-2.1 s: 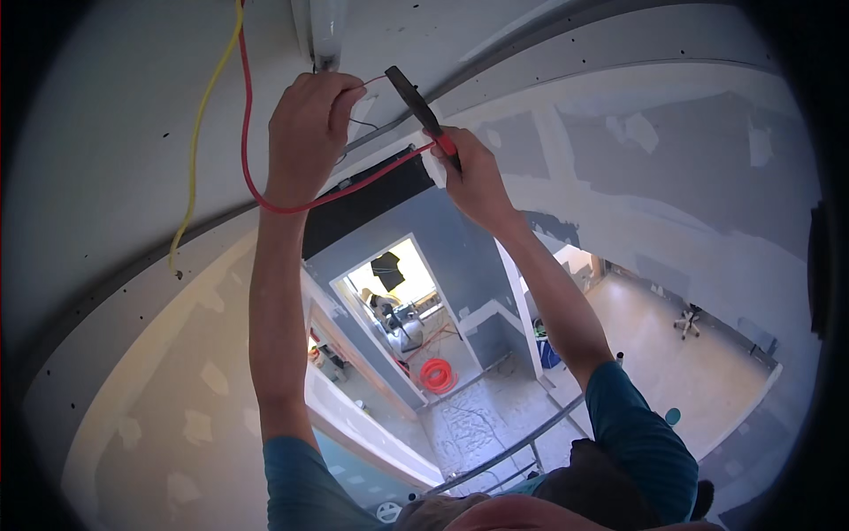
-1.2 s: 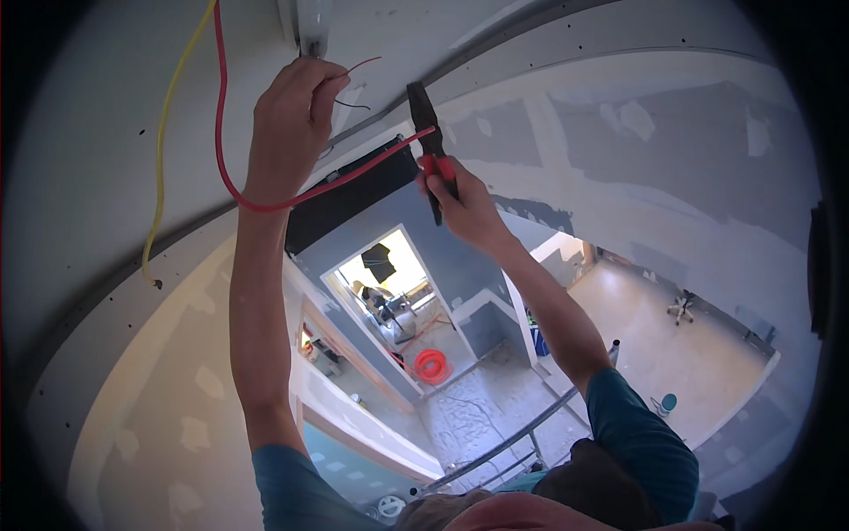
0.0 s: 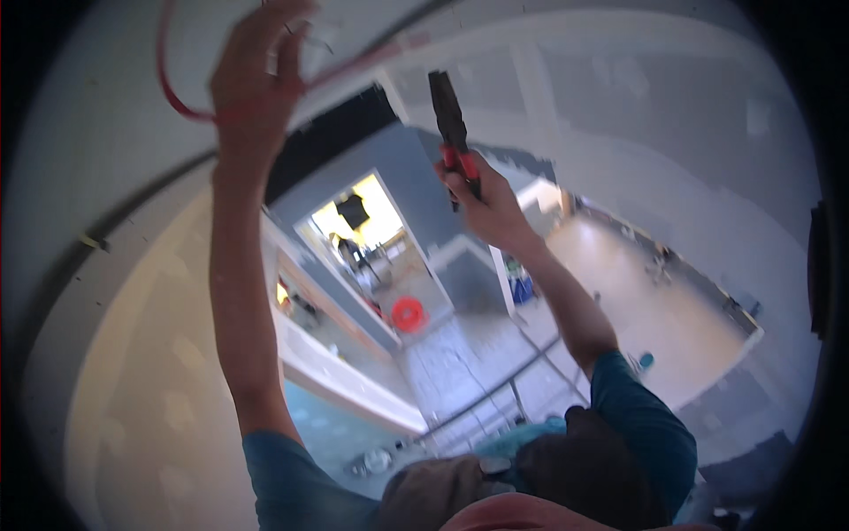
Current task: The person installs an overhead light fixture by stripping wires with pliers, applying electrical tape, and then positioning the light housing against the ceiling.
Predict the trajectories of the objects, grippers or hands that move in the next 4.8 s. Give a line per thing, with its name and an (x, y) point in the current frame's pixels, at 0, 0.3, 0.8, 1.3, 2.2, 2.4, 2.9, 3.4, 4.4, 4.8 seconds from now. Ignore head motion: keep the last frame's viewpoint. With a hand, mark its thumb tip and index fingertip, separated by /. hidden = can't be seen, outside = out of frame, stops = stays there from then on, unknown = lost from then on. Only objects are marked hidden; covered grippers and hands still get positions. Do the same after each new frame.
red and black pliers: (455, 139) (505, 297) (501, 324) (487, 326) (517, 274) (488, 201) (425, 121) (399, 57) (376, 32) (372, 33)
thin red wire: hidden hidden hidden hidden (324, 21) (324, 21) (334, 7) outside outside (342, 0)
left hand: (301, 31)/(304, 9) (398, 314)/(394, 312) (482, 346)/(472, 337) (473, 343)/(468, 338) (315, 183)/(309, 163) (307, 48)/(311, 19) (323, 14)/(322, 4) outside (338, 4)/outside (336, 8)/(340, 1)
right hand: (452, 178)/(448, 160) (542, 286)/(522, 262) (537, 311)/(509, 288) (518, 311)/(488, 290) (526, 295)/(531, 300) (489, 226)/(481, 227) (433, 152)/(426, 143) (409, 94)/(404, 61) (386, 65)/(382, 26) (382, 64)/(380, 26)

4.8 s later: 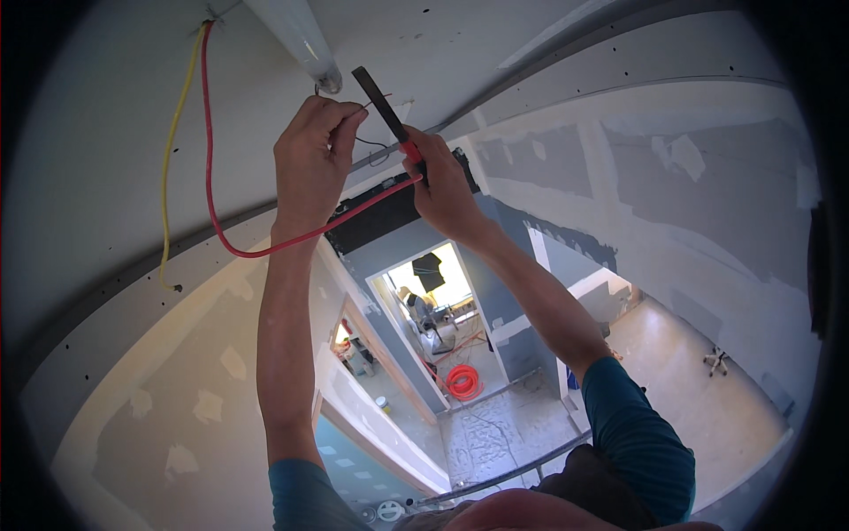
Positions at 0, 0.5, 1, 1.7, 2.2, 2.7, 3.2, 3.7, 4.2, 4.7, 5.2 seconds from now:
red and black pliers: (401, 134) (400, 140) (392, 159) (402, 135) (408, 143) (474, 107) (535, 176) (511, 297) (455, 257) (440, 234) (430, 218)
thick red cable: (233, 251) (233, 251) (233, 251) (233, 251) (233, 251) (233, 251) (233, 251) (227, 233) (236, 224) (241, 215) (245, 213)
thin red wire: (367, 105) (367, 110) (350, 123) (372, 107) (377, 109) (358, 115) (339, 122) stops
left hand: (358, 119)/(360, 111) (359, 119)/(360, 115) (334, 147)/(353, 132) (358, 113)/(364, 112) (421, 176)/(373, 120) (418, 163)/(341, 123) (393, 261)/(288, 206) (363, 224)/(363, 191) (347, 204)/(350, 196) (345, 195)/(346, 189) (351, 198)/(350, 195)
right hand: (411, 164)/(407, 127) (411, 167)/(409, 145) (395, 193)/(398, 203) (405, 153)/(401, 127) (417, 170)/(410, 151) (435, 142)/(433, 129) (510, 194)/(510, 184) (504, 313)/(500, 315) (445, 298)/(449, 273) (429, 278)/(436, 242) (428, 254)/(435, 216)

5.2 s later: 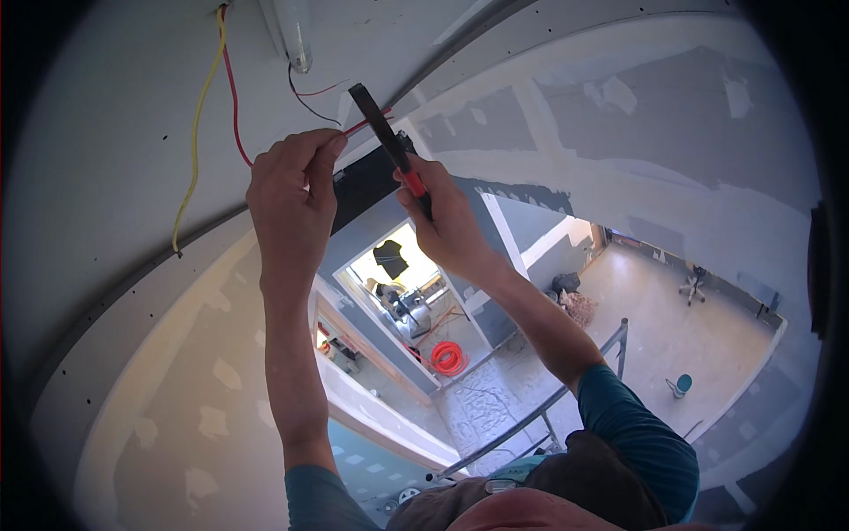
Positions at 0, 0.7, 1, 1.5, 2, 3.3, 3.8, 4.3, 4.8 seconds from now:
red and black pliers: (401, 159) (398, 159) (395, 173) (403, 187) (413, 123) (429, 159) (432, 152) (429, 150) (447, 154)
thick red cable: (249, 163) (249, 164) (250, 167) (251, 172) (256, 149) (278, 168) (300, 151) (298, 147) (246, 162)
left hand: (338, 142)/(337, 140) (336, 142)/(336, 139) (327, 161)/(337, 153) (324, 185)/(335, 169) (363, 157)/(367, 163) (442, 187)/(381, 132) (444, 183)/(381, 164) (446, 183)/(381, 157) (324, 152)/(324, 150)
right hand: (403, 191)/(405, 158) (402, 188)/(401, 160) (400, 207)/(398, 195) (407, 226)/(412, 230) (404, 125)/(390, 95) (428, 192)/(420, 178) (426, 190)/(418, 166) (417, 188)/(413, 165) (453, 188)/(454, 158)

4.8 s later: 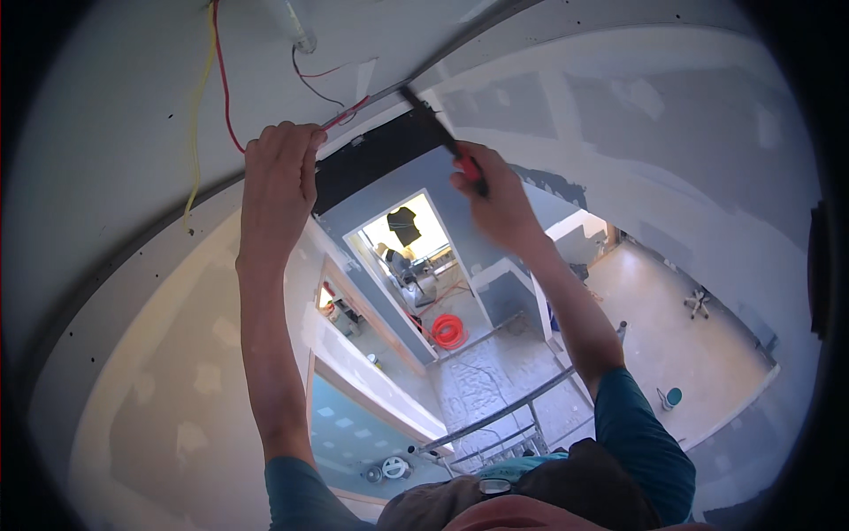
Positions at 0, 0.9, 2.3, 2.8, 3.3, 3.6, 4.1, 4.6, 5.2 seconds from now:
red and black pliers: (451, 143) (481, 202) (472, 201) (483, 210) (472, 159) (429, 87) (413, 84) (412, 81) (496, 180)
thick red cable: (243, 150) (242, 135) (255, 174) (255, 174) (255, 174) (231, 148) (234, 160) (234, 160) (242, 165)
left hand: (321, 139)/(322, 136) (304, 97)/(301, 96) (429, 232)/(435, 210) (443, 230)/(442, 226) (371, 200)/(370, 172) (316, 158)/(311, 147) (315, 165)/(317, 156) (316, 164)/(316, 157) (319, 171)/(323, 147)
right hand: (453, 178)/(458, 147) (493, 224)/(486, 209) (515, 186)/(479, 168) (528, 202)/(493, 178) (493, 177)/(486, 166) (454, 107)/(439, 93) (437, 98)/(422, 81) (434, 95)/(421, 80) (485, 211)/(480, 208)

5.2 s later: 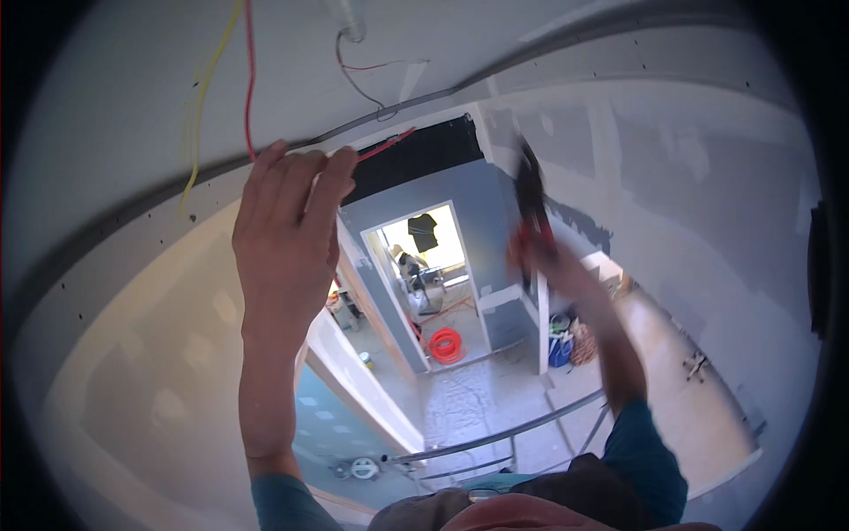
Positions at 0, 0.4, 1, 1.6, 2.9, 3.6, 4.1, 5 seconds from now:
red and black pliers: (533, 219) (530, 477) (582, 381) (605, 362) (635, 472) (577, 507) outside (559, 250)
thick red cable: (253, 158) (269, 172) (269, 172) (269, 172) (269, 172) (269, 172) (269, 172) (247, 152)
black-framed eyeglasses: hidden hidden (528, 447) (534, 373) (497, 422) (453, 518) hidden hidden
left hand: (341, 179)/(350, 153) (393, 333)/(396, 316) (448, 505)/(451, 446) (499, 379)/(501, 369) (412, 381)/(422, 371) (236, 474)/(256, 486) (139, 506)/(156, 522) (366, 165)/(370, 148)
right hand: (515, 251)/(510, 245) (527, 525)/(506, 505) (513, 464)/(534, 411) (525, 394)/(552, 361) (562, 454)/(606, 451) outside unknown

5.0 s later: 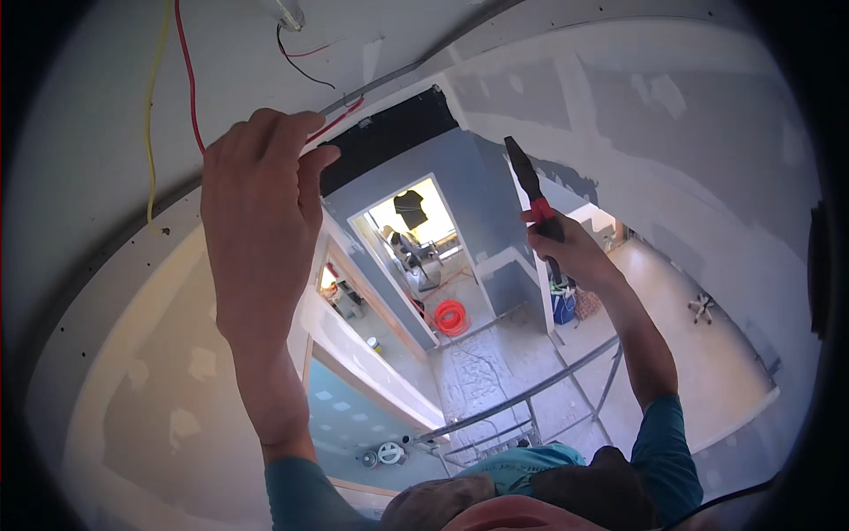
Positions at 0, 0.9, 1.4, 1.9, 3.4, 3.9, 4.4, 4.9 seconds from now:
red and black pliers: (537, 199) (471, 118) (425, 70) (419, 68) (450, 40) (446, 22) (442, 10) (412, 6)
thick red cable: (203, 151) (216, 112) (219, 113) (220, 111) (223, 100) stops
thin red wire: (306, 53) (306, 53) (306, 53) (306, 53) (335, 49) stops
left hand: (315, 139)/(316, 122) (311, 69)/(303, 70) (310, 67)/(303, 69) (311, 68)/(305, 67) (328, 61)/(324, 50) (319, 64)/(314, 53) (320, 63)/(319, 52) (311, 67)/(320, 53)
right hand: (529, 234)/(524, 223) (491, 136)/(483, 126) (444, 89)/(434, 74) (434, 84)/(426, 68) (509, 51)/(474, 28) (507, 28)/(471, 10) (507, 7)/outside outside

